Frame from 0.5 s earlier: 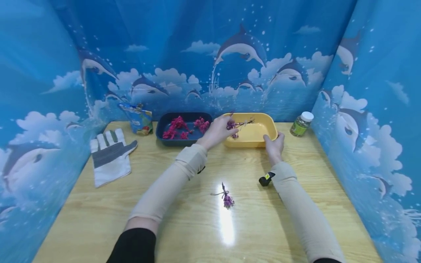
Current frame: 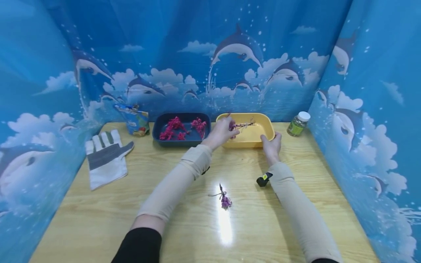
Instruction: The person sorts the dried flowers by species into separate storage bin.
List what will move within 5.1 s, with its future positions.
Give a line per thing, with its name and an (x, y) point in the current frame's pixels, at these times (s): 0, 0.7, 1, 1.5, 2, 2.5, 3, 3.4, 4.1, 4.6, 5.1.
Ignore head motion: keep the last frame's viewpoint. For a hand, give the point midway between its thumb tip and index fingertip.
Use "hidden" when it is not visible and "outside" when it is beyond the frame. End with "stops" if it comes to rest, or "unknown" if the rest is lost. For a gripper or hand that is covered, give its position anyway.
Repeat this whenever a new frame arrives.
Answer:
purple dried flower sprig: (225, 200) (225, 200) (225, 200) (225, 200) (225, 200) (225, 200) (226, 201) (227, 199) (236, 165) (239, 141) (242, 127)
left hand: (237, 128) (239, 130) (239, 131) (242, 125) (250, 135) (241, 174) (229, 203) (228, 201) (237, 169) (242, 145) (244, 129)

